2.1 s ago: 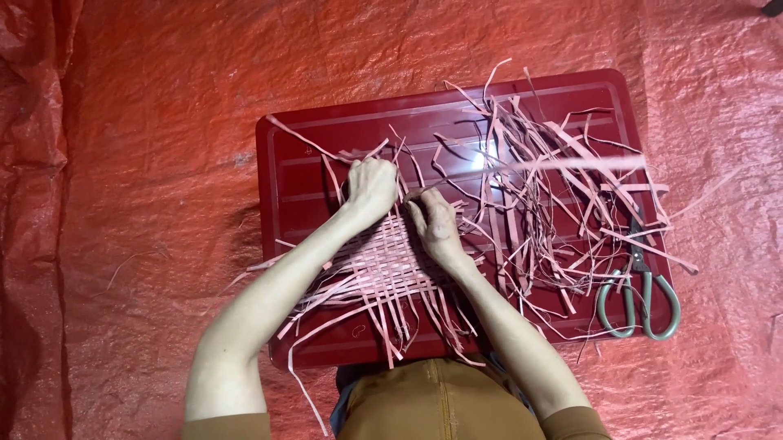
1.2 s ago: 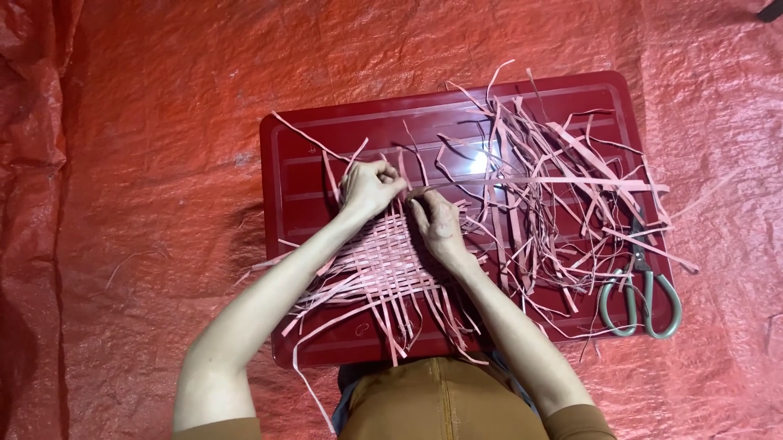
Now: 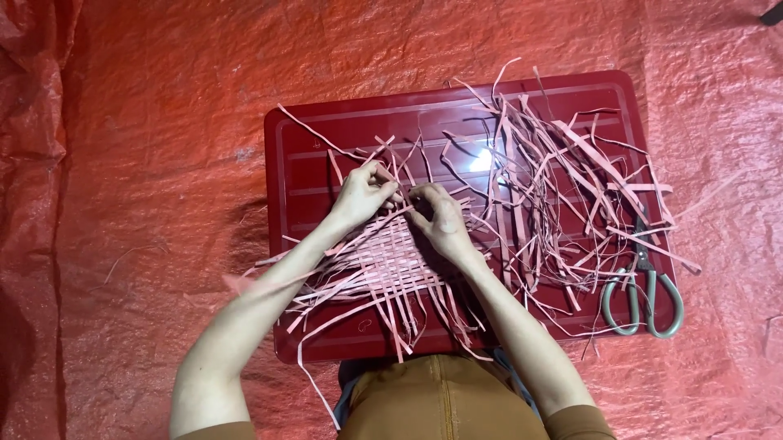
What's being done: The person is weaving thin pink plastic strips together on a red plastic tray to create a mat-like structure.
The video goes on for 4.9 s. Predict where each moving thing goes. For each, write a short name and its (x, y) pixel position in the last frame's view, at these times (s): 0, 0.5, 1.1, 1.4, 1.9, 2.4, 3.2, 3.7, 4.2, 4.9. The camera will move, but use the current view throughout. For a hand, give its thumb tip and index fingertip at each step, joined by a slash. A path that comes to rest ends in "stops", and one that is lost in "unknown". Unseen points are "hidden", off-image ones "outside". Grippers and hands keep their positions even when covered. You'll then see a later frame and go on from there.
long thin pink plastic strip: (367, 230) (419, 123) (356, 177) (346, 208) (338, 198) (472, 240) (414, 168) (405, 188) (356, 182) (355, 177)
left hand: (397, 186)/(399, 184) (401, 198)/(399, 191) (385, 189)/(388, 184) (386, 198)/(382, 199) (423, 219)/(429, 215) (395, 180)/(399, 177) (393, 203)/(392, 196) (398, 196)/(397, 195) (391, 207)/(399, 203) (390, 217)/(386, 222)
right hand: (409, 214)/(407, 197) (415, 199)/(417, 197) (414, 201)/(413, 193) (410, 208)/(406, 199) (409, 203)/(412, 198) (409, 204)/(406, 199) (406, 203)/(406, 199) stops

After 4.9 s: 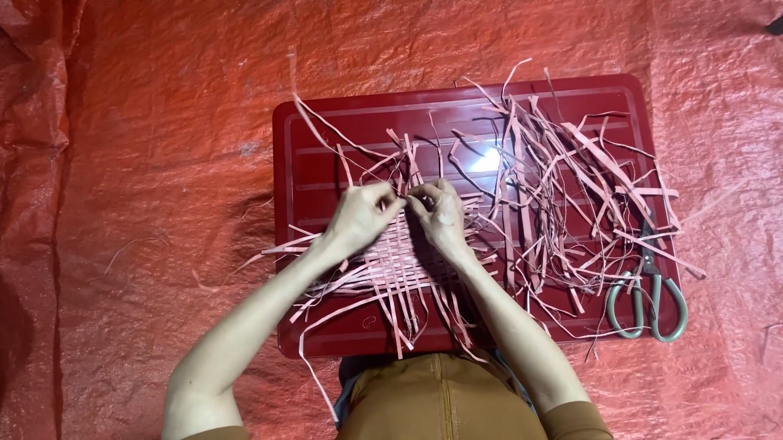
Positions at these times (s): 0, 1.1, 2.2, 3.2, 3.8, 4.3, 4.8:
long thin pink plastic strip: (365, 171) (346, 209) (373, 184) (349, 178) (345, 208) stops
left hand: (399, 212)/(394, 217) (385, 203)/(389, 204) (383, 196)/(377, 192) (359, 212)/(385, 193) (371, 211)/(370, 210) (361, 218)/(368, 209) (354, 210)/(355, 197)
right hand: (410, 200)/(409, 197) (404, 199)/(397, 191) (397, 198)/(396, 194) (392, 200)/(392, 196) (396, 201)/(392, 192) (403, 196)/(395, 189) (372, 215)/(365, 197)

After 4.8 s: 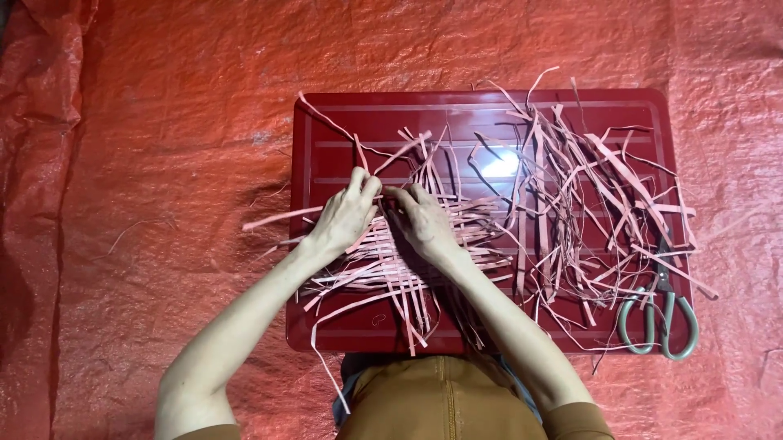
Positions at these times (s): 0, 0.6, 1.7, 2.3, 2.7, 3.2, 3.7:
long thin pink plastic strip: (365, 202) (367, 200) (375, 203) (385, 202) (387, 204) (390, 209) (386, 213)
left hand: (373, 207)/(375, 194) (357, 220)/(351, 216) (361, 214)/(374, 199) (368, 210)/(367, 204) (362, 215)/(367, 210) (362, 224)/(366, 219) (357, 220)/(359, 216)
right hand: (391, 213)/(385, 194) (393, 204)/(393, 200) (393, 204)/(392, 195) (418, 231)/(429, 201) (419, 231)/(424, 197) (420, 231)/(428, 207) (420, 231)/(427, 204)

